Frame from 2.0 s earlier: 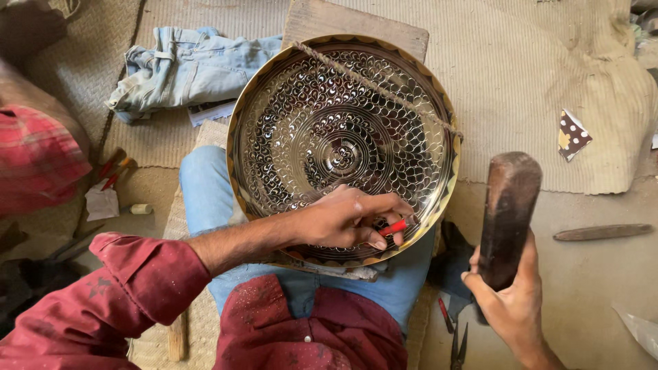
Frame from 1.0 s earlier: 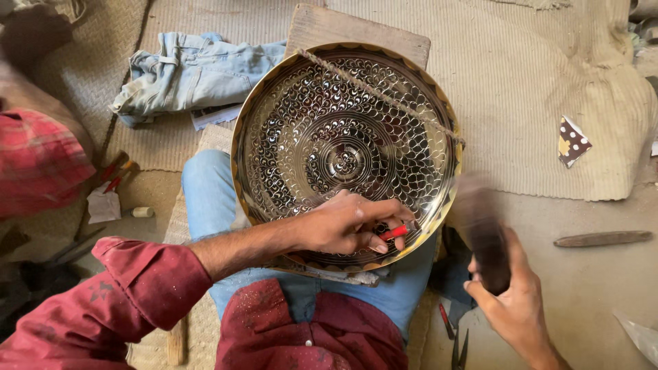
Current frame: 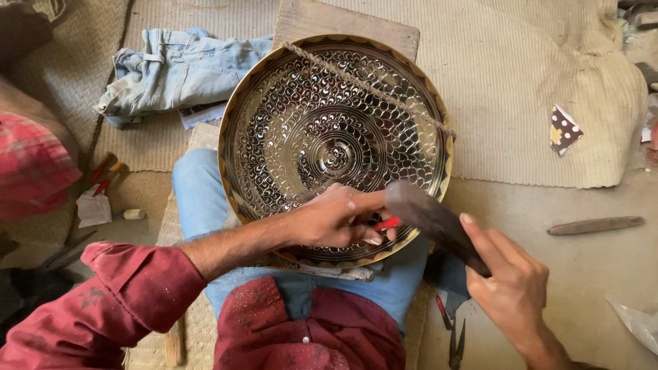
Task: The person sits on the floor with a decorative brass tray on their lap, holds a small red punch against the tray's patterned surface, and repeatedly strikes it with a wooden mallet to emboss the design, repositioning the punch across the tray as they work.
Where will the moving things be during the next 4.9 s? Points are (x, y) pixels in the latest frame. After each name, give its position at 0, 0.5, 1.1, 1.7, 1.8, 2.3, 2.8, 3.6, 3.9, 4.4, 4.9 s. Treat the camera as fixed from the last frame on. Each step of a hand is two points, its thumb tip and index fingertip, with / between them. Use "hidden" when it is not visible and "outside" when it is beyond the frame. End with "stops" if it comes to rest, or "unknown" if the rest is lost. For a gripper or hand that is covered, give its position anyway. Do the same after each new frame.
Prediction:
dark wooden mallet: (442, 228) (446, 220) (446, 220) (460, 221) (475, 213) (557, 200) (485, 179) (465, 190) (472, 185) (437, 202) (454, 243)
small red punch: (388, 223) (387, 216) (387, 217) (388, 217) (389, 216) (383, 210) (383, 204) (383, 203) (383, 203) (379, 204) (362, 197)
left hand: (377, 243)/(399, 209) (384, 237)/(391, 205) (382, 238)/(397, 208) (383, 236)/(402, 199) (381, 236)/(400, 200) (383, 232)/(395, 190) (380, 224)/(390, 186) (381, 221)/(394, 186) (378, 218)/(393, 188) (378, 221)/(392, 188) (363, 215)/(367, 186)
right hand: (475, 261)/(470, 216) (472, 252)/(472, 202) (478, 255)/(471, 205) (475, 257)/(483, 204) (468, 258)/(494, 195) (478, 233)/(536, 195) (458, 238)/(495, 166) (458, 239)/(481, 170) (463, 234)/(476, 186) (461, 243)/(459, 185) (405, 259)/(437, 239)

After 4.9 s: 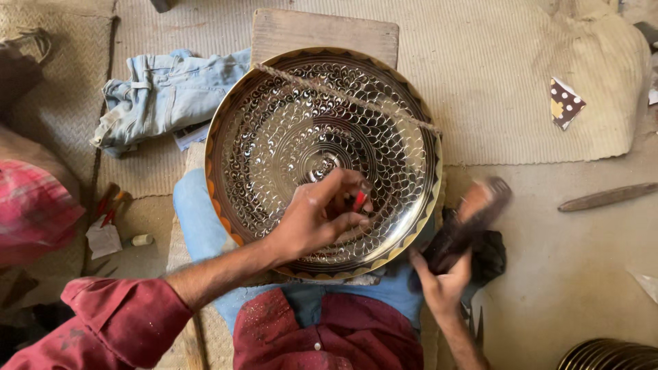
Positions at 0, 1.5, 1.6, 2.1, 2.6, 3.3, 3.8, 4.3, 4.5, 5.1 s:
dark wooden mallet: (461, 232) (429, 193) (455, 159) (433, 196) (439, 176) (474, 248) (506, 195) (441, 189) stops
small red punch: (361, 199) (363, 200) (364, 199) (364, 201) (368, 199) (357, 184) (365, 196) stops
left hand: (364, 217)/(365, 187) (363, 213)/(368, 185) (364, 212)/(368, 182) (364, 214)/(367, 190) (369, 214)/(374, 182) (358, 199)/(359, 168) (362, 210)/(368, 178) (364, 213)/(368, 180) (366, 211)/(372, 179) (367, 211)/(375, 177)
right hand: (413, 253)/(444, 229) (465, 219)/(458, 151) (463, 219)/(466, 149) (460, 219)/(450, 155) (460, 221)/(462, 150) (417, 251)/(456, 233) (464, 240)/(526, 197) (464, 238)/(470, 172) (466, 239)/(469, 172) (472, 238)/(480, 169)

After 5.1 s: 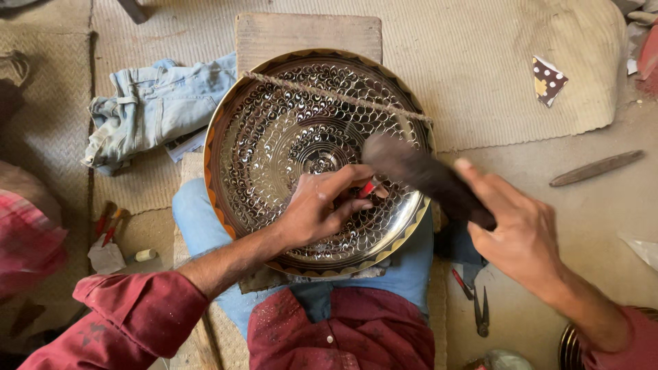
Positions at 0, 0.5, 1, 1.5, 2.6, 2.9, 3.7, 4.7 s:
dark wooden mallet: (436, 181) (458, 162) (436, 161) (424, 174) (465, 154) (448, 167) (439, 165) (423, 175)
right hand: (470, 221)/(472, 153) (473, 216)/(466, 157) (467, 200)/(463, 147) (453, 210)/(452, 151) (461, 213)/(475, 145) (465, 210)/(463, 150) (475, 185)/(477, 137) (456, 210)/(460, 149)

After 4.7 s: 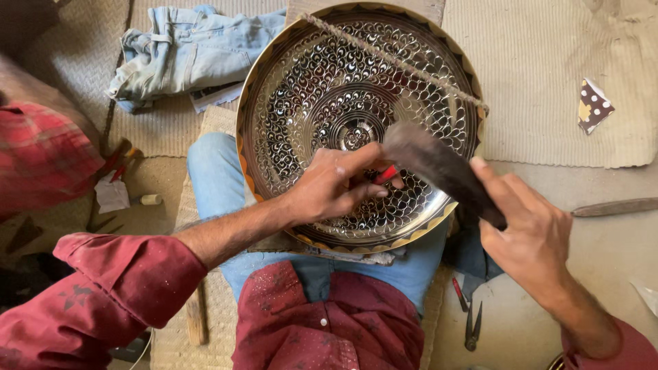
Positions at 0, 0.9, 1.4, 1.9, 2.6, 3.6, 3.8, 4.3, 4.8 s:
dark wooden mallet: (450, 175) (474, 167) (460, 165) (472, 170) (452, 170) (484, 160) (477, 160) (448, 168) (431, 193)
small red punch: (387, 175) (390, 175) (387, 170) (380, 178) (382, 177) (382, 178) (382, 178) (367, 161) (339, 184)
left hand: (383, 189)/(397, 158) (386, 193)/(399, 159) (384, 185)/(395, 151) (375, 191)/(388, 165) (378, 193)/(391, 163) (379, 195)/(391, 166) (378, 195)/(391, 165) (365, 179)/(370, 151) (344, 197)/(337, 166)
right hand: (477, 218)/(499, 154) (477, 217)/(501, 152) (487, 207)/(505, 142) (485, 202)/(520, 155) (475, 216)/(471, 160) (468, 214)/(496, 152) (467, 212)/(494, 149) (473, 210)/(477, 154) (465, 224)/(449, 172)

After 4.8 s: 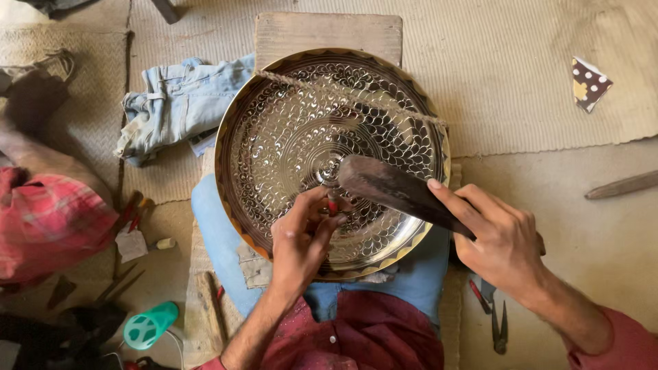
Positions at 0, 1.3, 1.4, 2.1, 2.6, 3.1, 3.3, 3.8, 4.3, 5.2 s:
dark wooden mallet: (424, 201) (418, 172) (421, 198) (414, 183) (407, 179) (474, 236) (456, 217) (505, 161) (412, 190) (418, 203)
small red punch: (333, 206) (336, 209) (335, 210) (336, 209) (333, 204) (322, 217) (334, 219) (338, 218) (341, 217) (344, 218)
left hand: (340, 217)/(328, 189) (338, 220)/(337, 196) (339, 220)/(337, 202) (337, 218)/(341, 197) (337, 215)/(331, 188) (335, 228)/(322, 203) (343, 232)/(333, 201) (344, 232)/(338, 202) (345, 231)/(340, 203) (348, 232)/(349, 205)
right hand: (464, 227)/(435, 180) (462, 221)/(428, 163) (463, 219)/(426, 163) (467, 219)/(423, 167) (458, 203)/(420, 148) (420, 249)/(451, 226) (422, 261)/(458, 227) (454, 229)/(479, 174) (464, 236)/(411, 181) (462, 226)/(418, 167)

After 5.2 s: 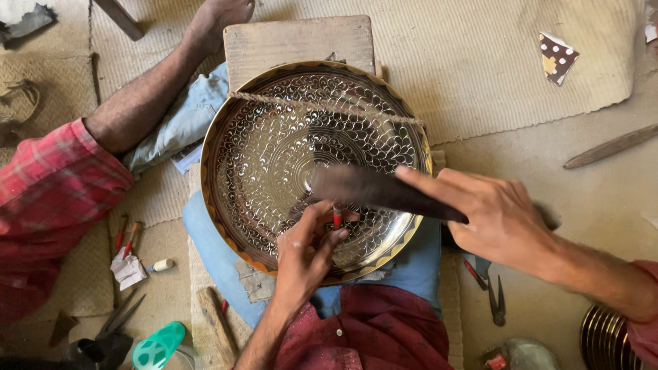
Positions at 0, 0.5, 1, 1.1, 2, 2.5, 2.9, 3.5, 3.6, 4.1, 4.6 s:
dark wooden mallet: (406, 195) (415, 156) (422, 149) (453, 124) (402, 187) (407, 161) (416, 158) (419, 169) (424, 168) (439, 184) (438, 115)
small red punch: (337, 218) (331, 217) (335, 215) (334, 215) (331, 213) (337, 212) (344, 210) (343, 207) (348, 207) (353, 212) (349, 209)
left hand: (342, 231)/(340, 204) (339, 229)/(331, 204) (340, 224)/(335, 202) (340, 226)/(335, 203) (338, 221)/(334, 196) (343, 221)/(335, 196) (342, 218)/(341, 192) (352, 214)/(338, 191) (360, 219)/(341, 195) (361, 222)/(348, 203) (357, 219)/(345, 195)
right hand: (451, 212)/(402, 162) (445, 207)/(428, 142) (445, 195)/(455, 131) (439, 203)/(437, 145) (448, 198)/(402, 157) (457, 201)/(408, 154) (458, 202)/(417, 146) (464, 196)/(428, 146) (472, 192)/(433, 144) (469, 194)/(420, 148) (455, 184)/(448, 99)

